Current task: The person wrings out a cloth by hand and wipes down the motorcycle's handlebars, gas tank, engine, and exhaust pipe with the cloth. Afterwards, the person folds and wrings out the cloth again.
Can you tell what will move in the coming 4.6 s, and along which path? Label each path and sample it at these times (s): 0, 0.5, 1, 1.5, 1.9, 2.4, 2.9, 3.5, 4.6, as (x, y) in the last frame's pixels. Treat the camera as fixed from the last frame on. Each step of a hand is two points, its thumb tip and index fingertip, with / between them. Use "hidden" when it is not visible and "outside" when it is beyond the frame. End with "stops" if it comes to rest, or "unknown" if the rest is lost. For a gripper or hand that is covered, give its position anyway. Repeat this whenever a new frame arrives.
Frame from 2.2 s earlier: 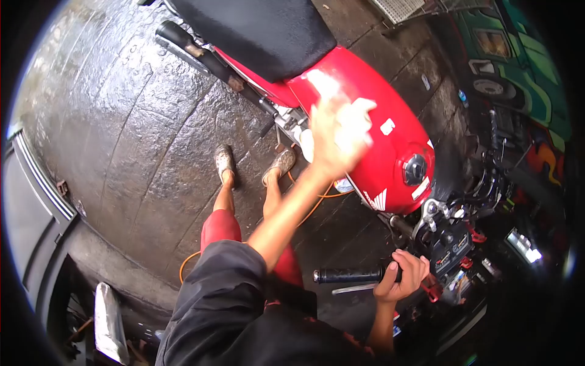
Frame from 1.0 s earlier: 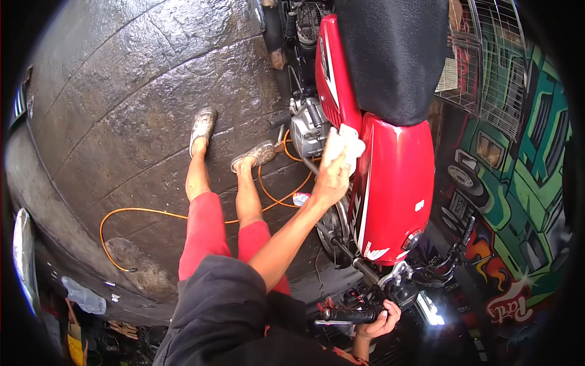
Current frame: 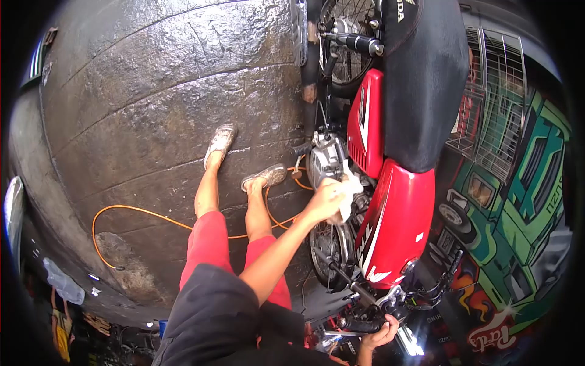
beige cleaning cloth: (346, 194) (361, 109) (330, 252) (310, 361) outside outside outside outside (340, 265)
left hand: (345, 191)/(348, 190) (369, 140)/(365, 130) (318, 266)/(313, 250) (255, 318)/(267, 309) outside outside outside outside (376, 354)/(376, 351)
right hand: (386, 323)/(387, 317) (387, 323)/(387, 317) (388, 324)/(390, 317) (387, 343)/(398, 343) outside outside outside outside (352, 268)/(348, 265)

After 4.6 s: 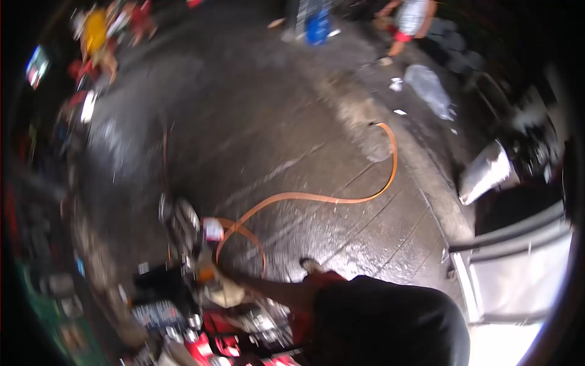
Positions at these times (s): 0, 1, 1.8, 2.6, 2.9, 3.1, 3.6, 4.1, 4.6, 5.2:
beige cleaning cloth: (225, 289) (196, 262) (222, 272) (243, 306) (314, 322) (328, 339) (353, 359) outside (373, 365) (374, 352)
left hand: (248, 353)/(245, 351) (276, 360)/outside (277, 350)/(268, 358) (297, 353)/(290, 356) (305, 351)/(297, 349) (319, 345)/(308, 343) outside outside outside/(356, 363) outside/(358, 363)
right hand: (212, 293)/(211, 287) (196, 270)/(193, 262) (207, 260)/(205, 262) (243, 299)/(244, 305) (311, 306)/(309, 314) (326, 333)/(320, 333) (353, 352)/(347, 357) (362, 364)/(354, 362) outside (364, 353)/(355, 350)

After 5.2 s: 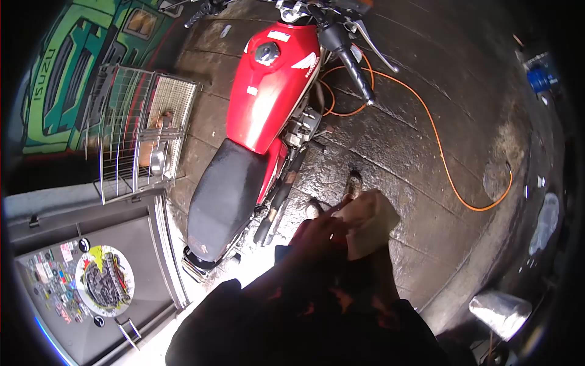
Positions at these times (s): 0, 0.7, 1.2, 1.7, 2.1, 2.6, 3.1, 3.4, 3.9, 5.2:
beige cleaning cloth: (367, 222) (283, 78) (261, 97) (232, 99) (228, 92) (285, 170) (276, 201) (323, 187) (332, 129) (321, 116)
left hand: (343, 222)/(345, 207) (286, 248)/(286, 243) (259, 259)/(260, 257) (251, 255)/(253, 254) (249, 257)/(251, 256) (238, 242)/(238, 241) (228, 179)/(212, 161) (250, 170)/(229, 157) (227, 177)/(215, 160) (228, 178)/(215, 164)
right hand: (358, 211)/(353, 202) (261, 99)/(262, 89) (250, 125)/(250, 118) (230, 121)/(226, 117) (220, 94)/(222, 86) (294, 156)/(293, 153) (301, 196)/(290, 193) (331, 190)/(321, 185) (320, 127)/(322, 121) (312, 115)/(315, 112)

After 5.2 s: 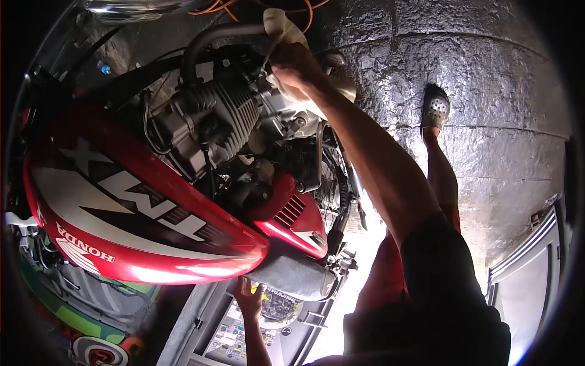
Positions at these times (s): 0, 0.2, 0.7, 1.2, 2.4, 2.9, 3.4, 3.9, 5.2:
beige cleaning cloth: (294, 57) (304, 64) (311, 88) (340, 96) (331, 112) (326, 112) (314, 89) (324, 106) (300, 58)
right hand: (277, 77)/(276, 63) (291, 102)/(294, 85) (298, 116)/(298, 97) (315, 106)/(315, 101) (325, 123)/(328, 118) (312, 140)/(311, 131) (317, 112)/(312, 102) (314, 132)/(314, 125) (294, 69)/(285, 55)

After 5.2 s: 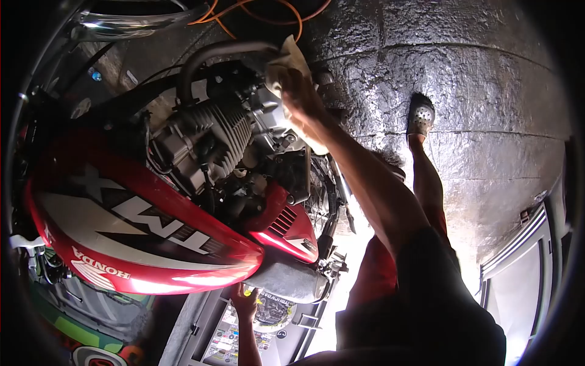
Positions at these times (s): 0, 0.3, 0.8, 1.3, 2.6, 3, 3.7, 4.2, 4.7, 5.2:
beige cleaning cloth: (291, 78) (266, 67) (271, 70) (305, 127) (390, 207) (371, 188) (366, 212) (374, 209) (360, 198) (366, 199)
left hand: (255, 290)/(241, 276) (256, 290)/(241, 275) (256, 291)/(242, 278) (254, 289)/(243, 278) (253, 284)/(243, 274) (240, 284)/(232, 281) (230, 286)/(207, 272) (226, 289)/(203, 275) (227, 288)/(203, 273) (231, 281)/(205, 264)
right hand: (285, 89)/(276, 74) (254, 87)/(254, 77) (259, 80)/(256, 78) (300, 152)/(300, 132) (401, 206)/(392, 202) (370, 192)/(367, 189) (360, 216)/(360, 211) (361, 223)/(366, 212) (361, 208)/(366, 197) (361, 208)/(362, 197)

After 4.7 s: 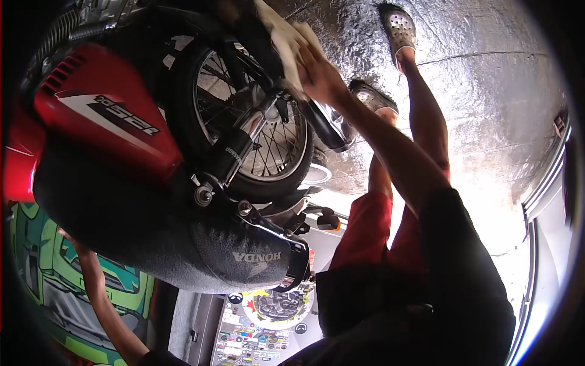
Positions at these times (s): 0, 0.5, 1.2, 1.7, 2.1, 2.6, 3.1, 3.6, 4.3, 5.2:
beige cleaning cloth: (288, 48) (314, 62) (326, 76) (350, 116) (208, 4) (153, 38) (149, 44) (139, 27) (190, 25) (187, 15)
left hand: (63, 239)/(66, 226) (62, 225)/(64, 211) (70, 231)/(71, 213) (61, 236)/(90, 216) (67, 232)/(78, 212) (91, 241)/(107, 231) (83, 232)/(105, 228) (98, 242)/(107, 233) (97, 243)/(103, 228) (108, 244)/(91, 230)
right hand: (300, 68)/(302, 46) (310, 79)/(307, 62) (336, 91)/(334, 87) (351, 98)/(344, 96) outside (135, 63)/(134, 68) (140, 48)/(137, 62) (126, 53)/(126, 63) (184, 11)/(188, 18) (170, 42)/(157, 40)

